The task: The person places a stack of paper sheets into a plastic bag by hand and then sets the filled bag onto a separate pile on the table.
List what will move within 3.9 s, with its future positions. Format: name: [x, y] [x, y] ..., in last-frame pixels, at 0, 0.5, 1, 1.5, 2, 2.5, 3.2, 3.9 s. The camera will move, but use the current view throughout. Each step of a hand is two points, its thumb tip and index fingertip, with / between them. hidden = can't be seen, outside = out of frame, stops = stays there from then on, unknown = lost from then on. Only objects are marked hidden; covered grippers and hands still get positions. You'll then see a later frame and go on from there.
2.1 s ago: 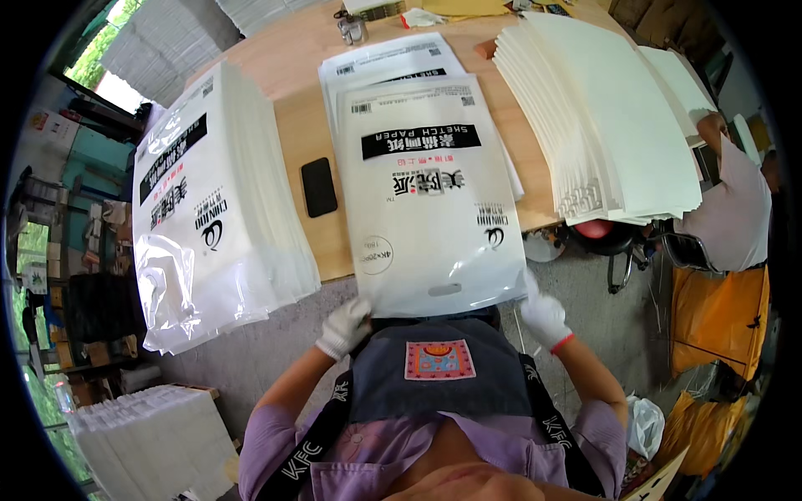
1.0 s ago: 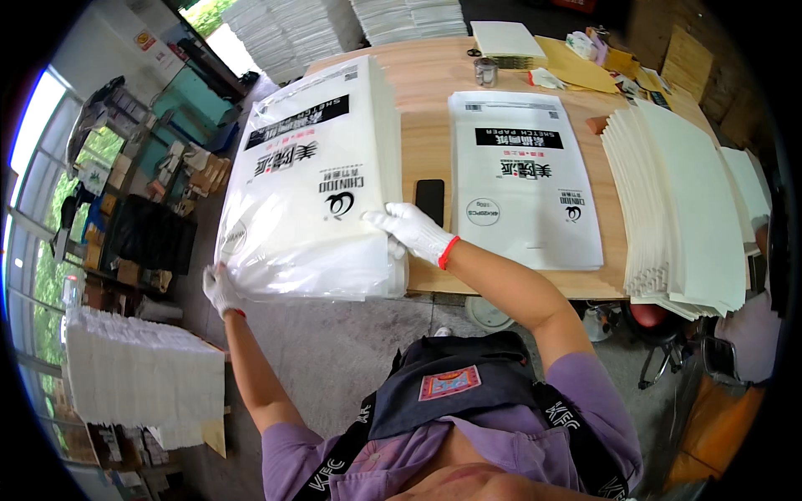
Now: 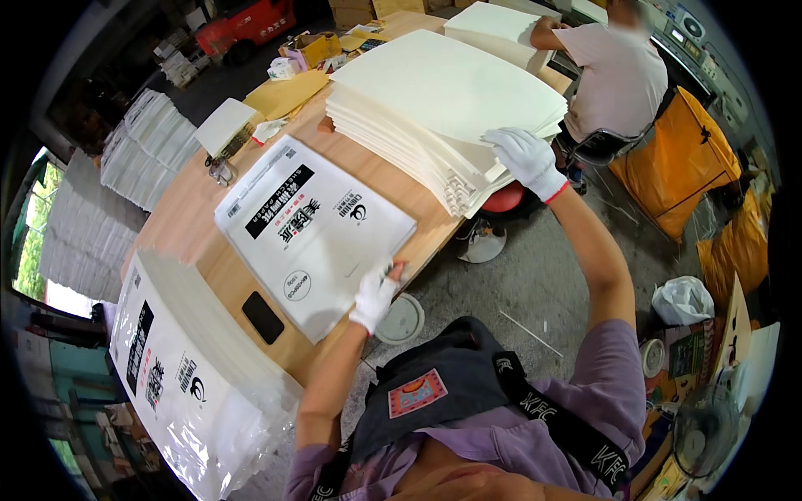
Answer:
stack of cream paper sheets: [451, 88] [442, 191] [440, 180] [386, 258] [434, 266] [410, 267] [419, 260] [343, 283]
printed plastic bag: [311, 229] [311, 229] [311, 229] [296, 233] [294, 232] [292, 224] [281, 226] [311, 267]
left hand: [398, 269]/[402, 266] [376, 216]/[384, 217] [482, 288]/[449, 244] [340, 267]/[336, 262] [358, 264]/[359, 260] [268, 206]/[270, 196] [324, 232]/[331, 218] [394, 332]/[392, 318]
right hand: [497, 149]/[491, 135] [504, 218]/[494, 184] [455, 233]/[460, 224] [450, 285]/[462, 272] [488, 279]/[495, 272] [450, 280]/[465, 274] [442, 263]/[455, 257] [443, 265]/[430, 247]

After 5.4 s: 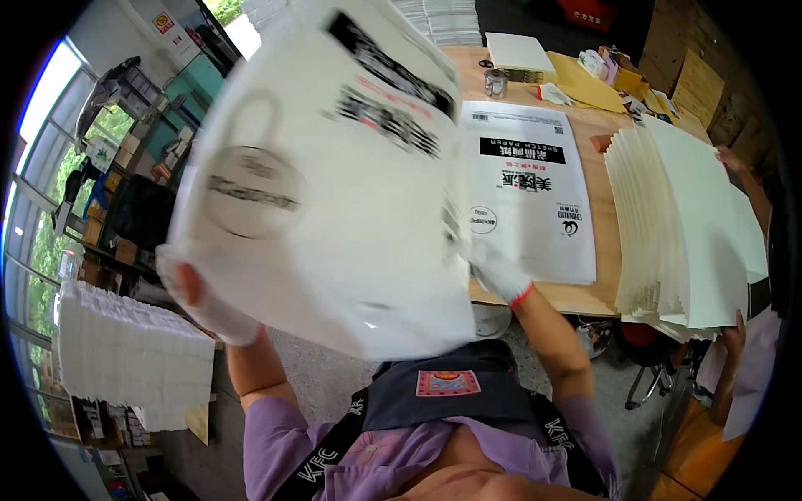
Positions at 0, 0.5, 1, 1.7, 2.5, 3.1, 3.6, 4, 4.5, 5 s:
printed plastic bag: [345, 182] [309, 159] [322, 155] stops
stack of cream paper sheets: [702, 219] [702, 219] [702, 219] [692, 268] [654, 283] [562, 304] [563, 278] [524, 264] hidden hidden
printed plastic bag: [526, 188] [526, 188] [526, 188] [526, 188] [526, 188] [524, 182] [543, 185] [524, 206] [521, 261] [520, 253]
left hand: [183, 266]/[197, 227] [217, 258]/[211, 252] [423, 317]/[425, 315] [641, 225]/[644, 233] [581, 354]/[599, 321] [519, 193]/[523, 188] [591, 267]/[601, 265] [534, 297]/[544, 291] [411, 338]/[406, 338] [440, 300]/[438, 301]
right hand: [456, 249]/[442, 252] [382, 180]/[386, 204] [666, 316]/[669, 299] [645, 327]/[649, 314] [629, 332]/[632, 329] [574, 349]/[581, 355] [557, 283]/[567, 286] [575, 287]/[583, 274] [554, 386]/[552, 389] [568, 347]/[564, 345]

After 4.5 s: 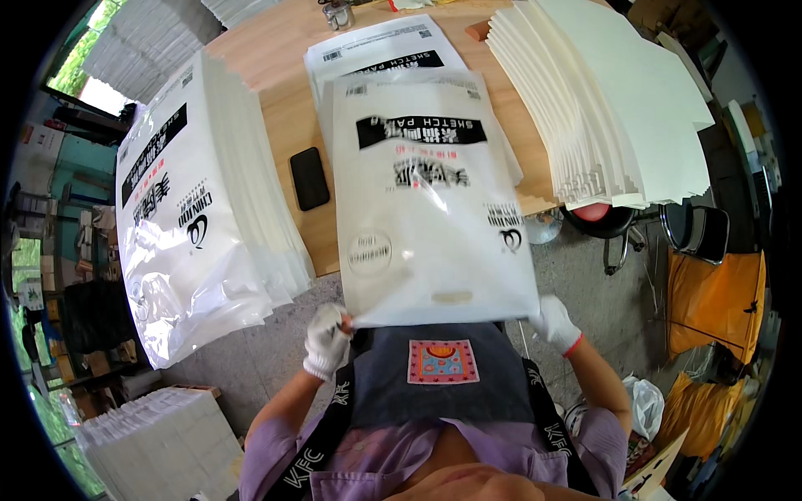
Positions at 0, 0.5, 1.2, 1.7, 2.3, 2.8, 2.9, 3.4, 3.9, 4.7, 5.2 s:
printed plastic bag: [429, 194] [423, 187] [115, 223] [157, 210] stops
stack of cream paper sheets: [620, 94] [620, 94] [620, 94] [620, 94] [648, 99] [578, 165] [568, 194] [577, 173] [509, 196] [459, 194] [422, 198]
printed plastic bag: [382, 53] [382, 53] [382, 53] [382, 53] [382, 53] [382, 53] [382, 53] [382, 53] [399, 114] [426, 111] [413, 160]
left hand: [352, 321]/[347, 323] [361, 271]/[361, 271] [97, 344]/[93, 330] [266, 337]/[257, 328] [468, 218]/[469, 217] [523, 115]/[529, 119] [484, 132]/[492, 131] [539, 269]/[541, 232] [428, 163]/[419, 165] [487, 189]/[490, 183] [351, 265]/[343, 269]
right hand: [521, 306]/[521, 307] [520, 258]/[516, 255] [207, 190]/[223, 209] [422, 195]/[418, 184] [656, 192]/[656, 175] [612, 260]/[621, 223] [656, 229]/[666, 208] [572, 217]/[573, 211] [544, 256]/[557, 255] [476, 210]/[473, 198] [524, 252]/[524, 214]

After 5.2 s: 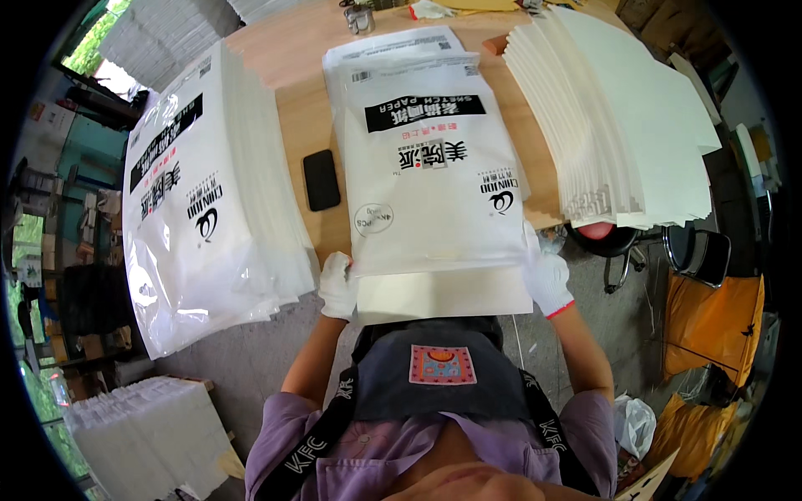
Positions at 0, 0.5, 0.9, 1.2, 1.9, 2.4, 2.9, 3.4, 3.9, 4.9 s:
printed plastic bag: [429, 169] [434, 209] [173, 225] [164, 212] [177, 189] stops
stack of cream paper sheets: [629, 113] [629, 113] [629, 113] [629, 113] [629, 113] [667, 124] [584, 205] [610, 189] [498, 233] [518, 245]
printed plastic bag: [388, 44] [388, 44] [388, 44] [388, 44] [388, 44] [388, 44] [388, 44] [388, 44] [424, 122] [427, 115]
left hand: [358, 268]/[351, 271] [362, 278]/[350, 285] [112, 356]/[109, 348] [136, 310]/[127, 312] [379, 280]/[378, 274] [545, 192]/[547, 192] [502, 148]/[511, 156] [543, 276]/[551, 237] [423, 142]/[427, 135] [425, 107]/[429, 88]
right hand: [527, 265]/[530, 229] [529, 266]/[529, 252] [357, 176]/[343, 176] [230, 184]/[252, 199] [648, 222]/[648, 203] [662, 197]/[663, 181] [656, 256]/[658, 232] [587, 250]/[588, 244] [531, 288]/[544, 285] [538, 291]/[549, 293]

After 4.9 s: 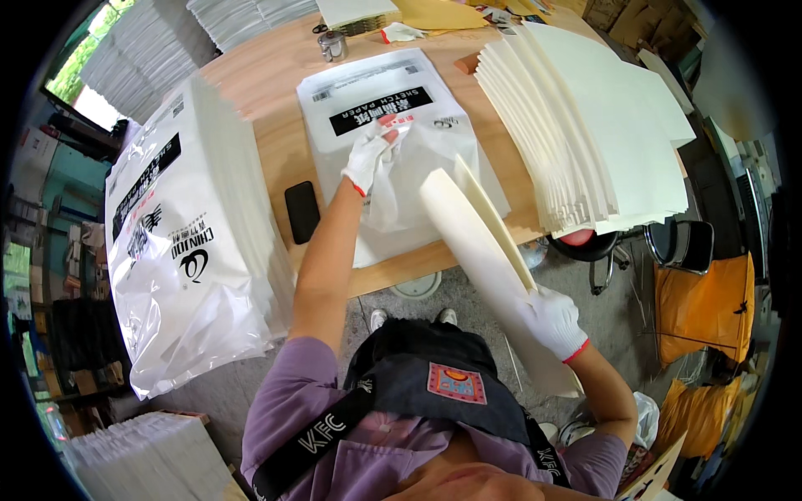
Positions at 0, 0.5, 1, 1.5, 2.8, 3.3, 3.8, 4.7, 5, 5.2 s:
stack of cream paper sheets: [499, 263] [471, 235] [419, 235] hidden hidden hidden hidden hidden hidden hidden
printed plastic bag: [399, 144] [420, 169] [397, 190] [413, 246] [123, 273] [148, 247] stops
stack of cream paper sheets: [608, 123] [608, 123] [608, 123] [608, 123] [608, 123] [608, 123] [628, 131] [551, 219] [585, 196] [584, 207]
left hand: [395, 135]/[399, 115] [516, 259]/[522, 251] [411, 277]/[413, 269] [339, 363]/[341, 356] [99, 378]/[106, 372] [227, 361]/[221, 359] [418, 282]/[418, 277] [473, 215]/[477, 214] [545, 296]/[553, 251] [507, 265]/[514, 237]
right hand: [523, 304]/[535, 304] [463, 233]/[463, 225] [511, 232]/[507, 207] [510, 350]/[499, 323] [213, 250]/[238, 262] [433, 242]/[428, 229] [619, 211]/[620, 196] [622, 245]/[615, 221] [576, 251]/[577, 245] [584, 260]/[585, 254]

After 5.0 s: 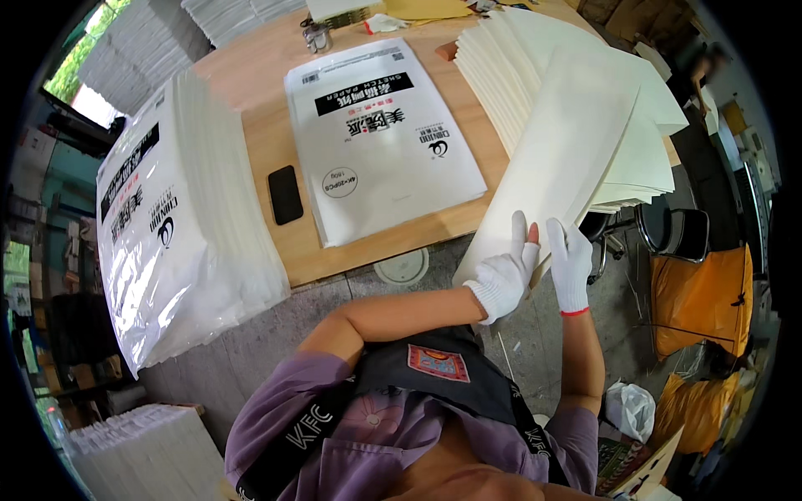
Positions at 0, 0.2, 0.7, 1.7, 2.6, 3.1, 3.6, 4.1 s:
stack of cream paper sheets: [558, 169] [557, 180] [451, 225] [390, 216] hidden hidden hidden hidden
printed plastic bag: [382, 135] [382, 135] [365, 131] [379, 172] [347, 196] [111, 234] [142, 201] [142, 201]
left hand: [521, 275]/[528, 228] [482, 243]/[489, 215] [383, 140]/[390, 135] [394, 264]/[397, 258] [266, 260]/[260, 241] [91, 350]/[83, 343] [259, 341]/[257, 340] [413, 250]/[415, 244]
right hand: [552, 228]/[554, 223] [561, 237]/[562, 232] [498, 277]/[502, 275] [479, 238]/[483, 207] [426, 256]/[414, 249] [191, 196]/[207, 207] [444, 191]/[443, 183] [593, 188]/[598, 175]

